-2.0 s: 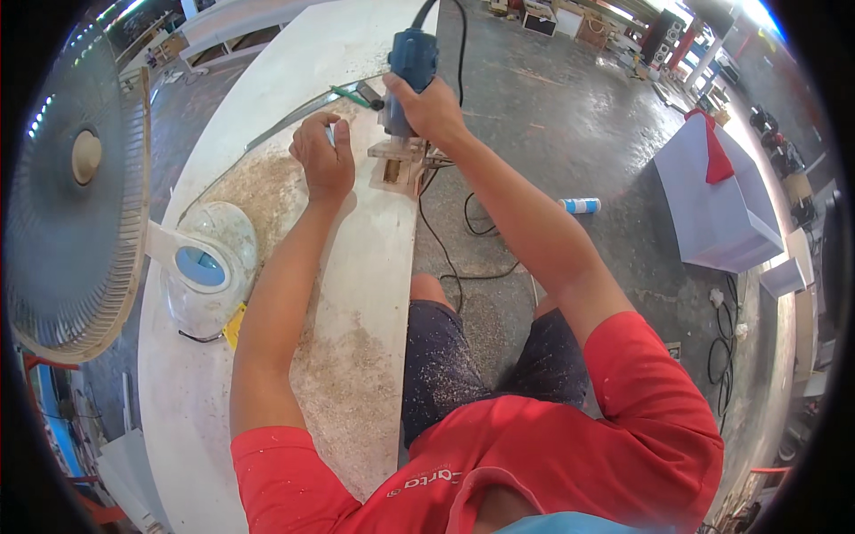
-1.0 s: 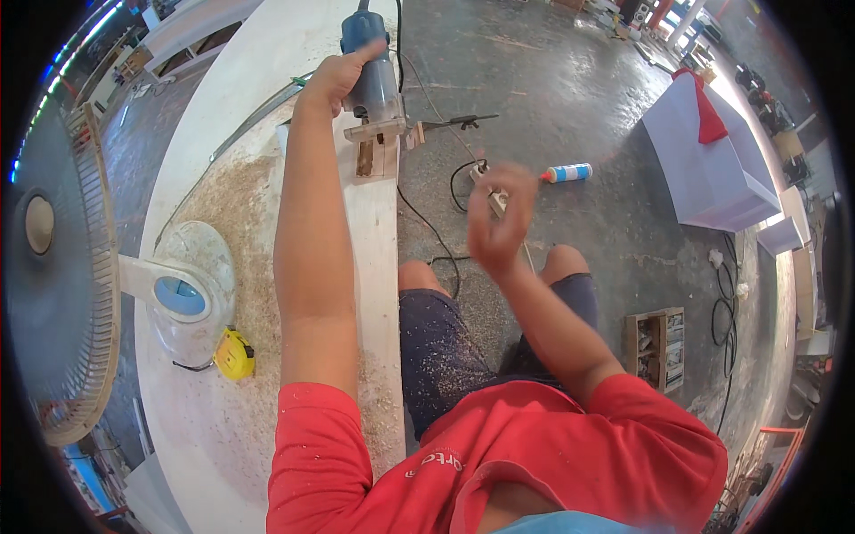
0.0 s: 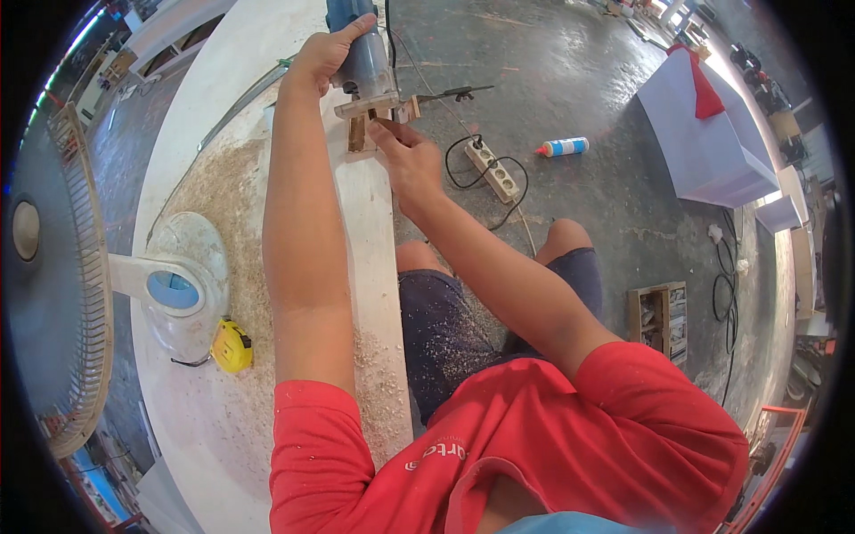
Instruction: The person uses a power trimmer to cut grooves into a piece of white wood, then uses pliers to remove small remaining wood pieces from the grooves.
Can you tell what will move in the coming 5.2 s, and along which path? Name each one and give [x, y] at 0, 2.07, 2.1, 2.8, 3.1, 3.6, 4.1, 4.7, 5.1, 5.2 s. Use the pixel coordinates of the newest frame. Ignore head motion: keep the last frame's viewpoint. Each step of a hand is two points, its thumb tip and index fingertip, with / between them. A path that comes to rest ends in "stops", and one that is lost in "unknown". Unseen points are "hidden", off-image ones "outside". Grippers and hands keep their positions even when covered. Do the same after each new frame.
blue power trimmer with edge guide: [362, 51] [386, 105] [385, 105] [383, 103] [390, 111] [374, 75] [363, 71] [370, 80] [375, 98] [377, 103]
left hand: [372, 20]/[361, 44] [391, 54]/[377, 51] [391, 54]/[377, 51] [393, 51]/[379, 48] [408, 43]/[393, 40] [393, 27]/[380, 31] [385, 34]/[371, 26] [389, 36]/[375, 33] stops
right hand: [377, 127]/[379, 128] [474, 114]/[465, 117] [473, 115]/[466, 118] [475, 118]/[471, 122] [475, 120]/[476, 119] [489, 106]/[466, 108] [469, 109]/[468, 112] [478, 118]/[466, 125] [473, 121]/[485, 122] [488, 115]/[502, 115]

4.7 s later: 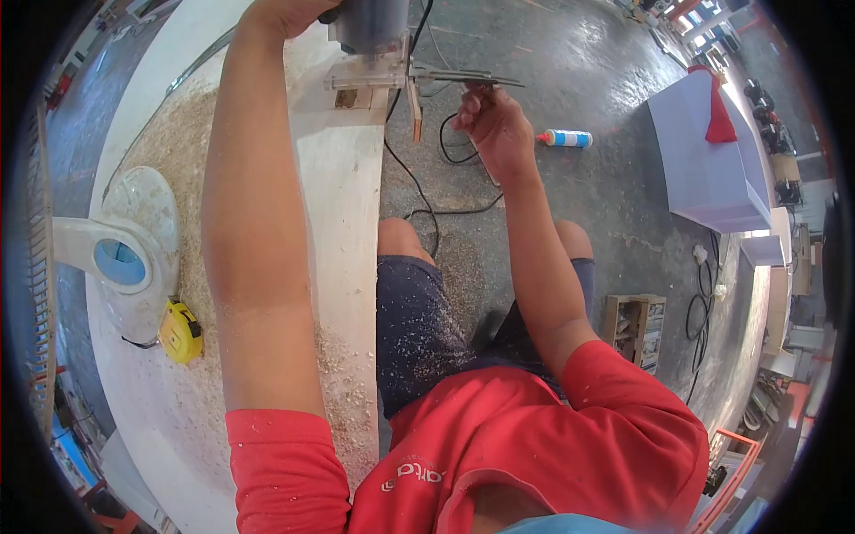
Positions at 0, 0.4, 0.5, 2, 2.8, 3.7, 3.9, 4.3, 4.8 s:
blue power trimmer with edge guide: [371, 24] [373, 47] [374, 54] [390, 65] [393, 72] [388, 60] [379, 67] [364, 51] [361, 27]
right hand: [492, 90]/[476, 96] [484, 93]/[498, 96] [504, 89]/[519, 92] [470, 83]/[472, 69] [493, 93]/[475, 87] [485, 97]/[471, 94] [479, 93]/[464, 93] [489, 96]/[457, 100] [470, 90]/[458, 108]

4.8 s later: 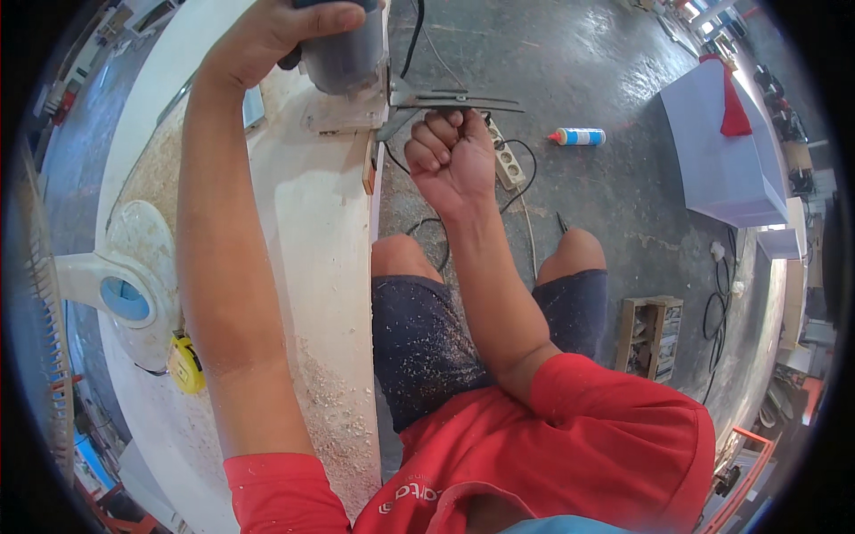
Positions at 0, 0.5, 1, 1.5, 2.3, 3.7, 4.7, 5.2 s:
blue power trimmer with edge guide: [342, 43] [335, 15] [342, 17] [322, 14] [273, 27] [396, 23] [457, 76] [456, 80]
yellow and black pliers: [562, 224] [562, 224] [562, 224] [562, 224] [562, 224] [616, 159] [688, 175] [661, 93]
left hand: [366, 10]/outside [355, 18]/outside [366, 28]/[358, 11] [332, 18]/[341, 8] [268, 27]/outside outside [466, 16]/[478, 54] [469, 31]/[491, 51]
right hand: [472, 99]/[460, 120] [464, 113]/[452, 109] [463, 110]/[448, 118] [455, 121]/[442, 114] [468, 216]/[483, 216] [606, 184]/[602, 165] [711, 190]/[711, 178] [682, 81]/[667, 72]

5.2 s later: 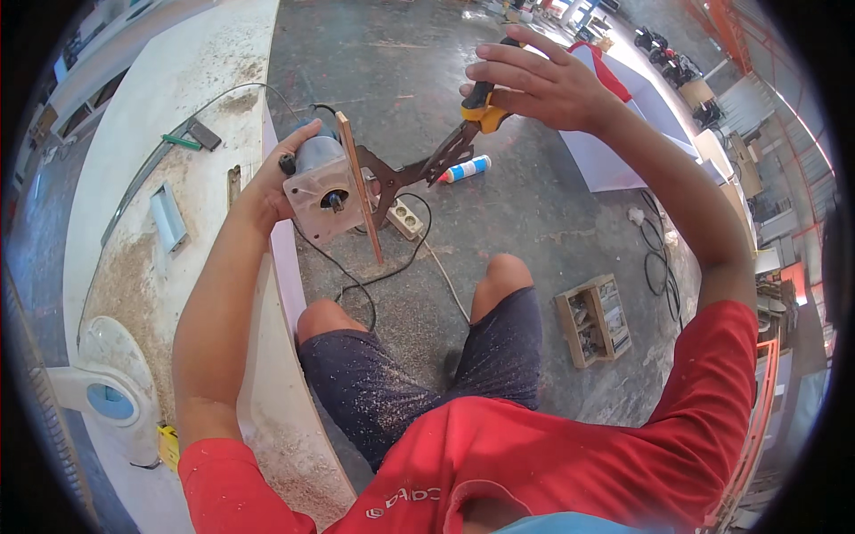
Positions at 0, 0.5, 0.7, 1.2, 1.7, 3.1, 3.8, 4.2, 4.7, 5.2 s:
blue power trimmer with edge guide: [321, 168] [317, 172] [316, 172] [309, 177] [323, 161] [325, 145] [242, 127] [239, 128] [245, 143] [250, 154]
yellow and black pliers: [477, 117] [467, 125] [468, 126] [475, 140] [484, 119] [451, 283] stops
left hand: [321, 124]/[343, 134] [319, 119]/[333, 144] [318, 117]/[332, 142] [316, 125]/[327, 146] [325, 131]/[352, 137] [339, 127]/[331, 112] [243, 116]/[245, 73] [232, 115]/[252, 98] [220, 42]/[245, 47] [211, 41]/[240, 49]
right hand: [504, 95]/[485, 95] [490, 100]/[480, 105] [492, 102]/[489, 106] [502, 121]/[513, 117] [499, 129]/[511, 127] [483, 166]/[495, 160] [217, 158]/[249, 111] [213, 154]/[243, 115] [205, 150]/[223, 125] [206, 147]/[225, 125]

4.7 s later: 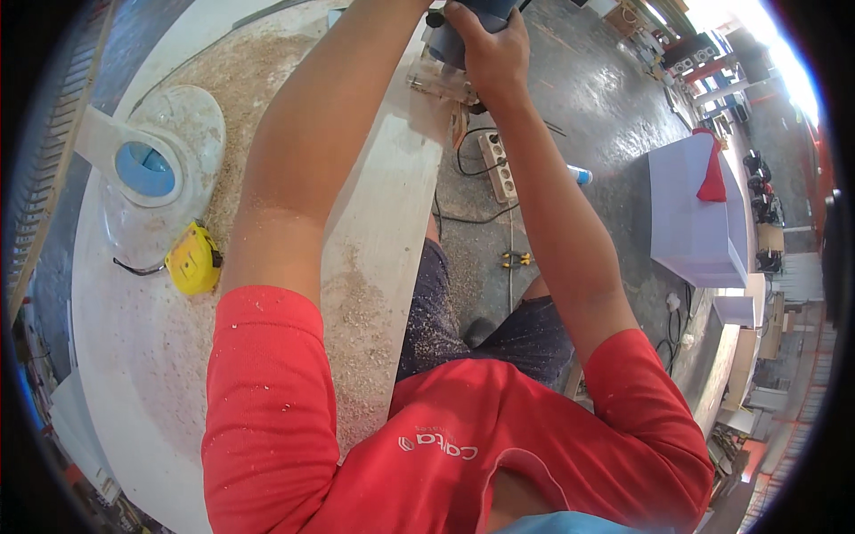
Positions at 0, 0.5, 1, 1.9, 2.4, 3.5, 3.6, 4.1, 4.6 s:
blue power trimmer with edge guide: [470, 24] [463, 35] [465, 29] [473, 27] [475, 9] outside outside outside outside
left hand: outside outside [402, 100]/[406, 60] [413, 104]/[415, 48] [414, 85]/[420, 35] [432, 46]/[435, 17] [430, 48]/[434, 20] [424, 53]/[432, 20] [422, 59]/[430, 24]
right hand: [450, 1]/outside outside outside [451, 2]/outside [447, 2]/outside outside outside outside outside

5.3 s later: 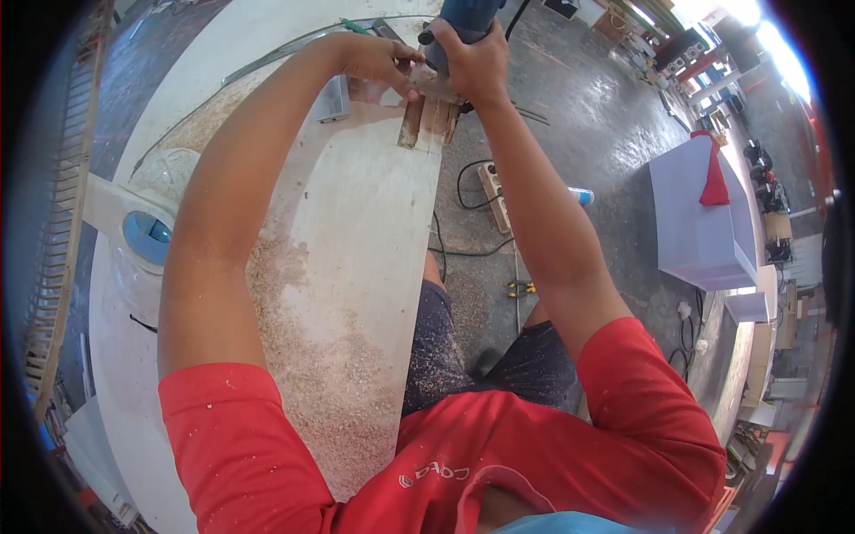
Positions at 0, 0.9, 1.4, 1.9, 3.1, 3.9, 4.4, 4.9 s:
blue power trimmer with edge guide: [457, 32] [461, 22] [451, 57] [453, 58] [447, 49] [444, 44] [450, 32] [452, 33]
left hand: [411, 100]/[416, 64] [416, 103]/[413, 64] [391, 158]/[397, 104] [394, 162]/[409, 106] [389, 147]/[396, 89] [391, 135]/[403, 69] [403, 115]/[395, 68] [401, 114]/[392, 77]
right hand: [437, 21]/[453, 18] [435, 23]/[461, 16] [422, 65]/[455, 50] [421, 72]/[456, 54] [419, 57]/[450, 46] [416, 54]/[458, 36] [428, 37]/[462, 25] [428, 38]/[463, 25]

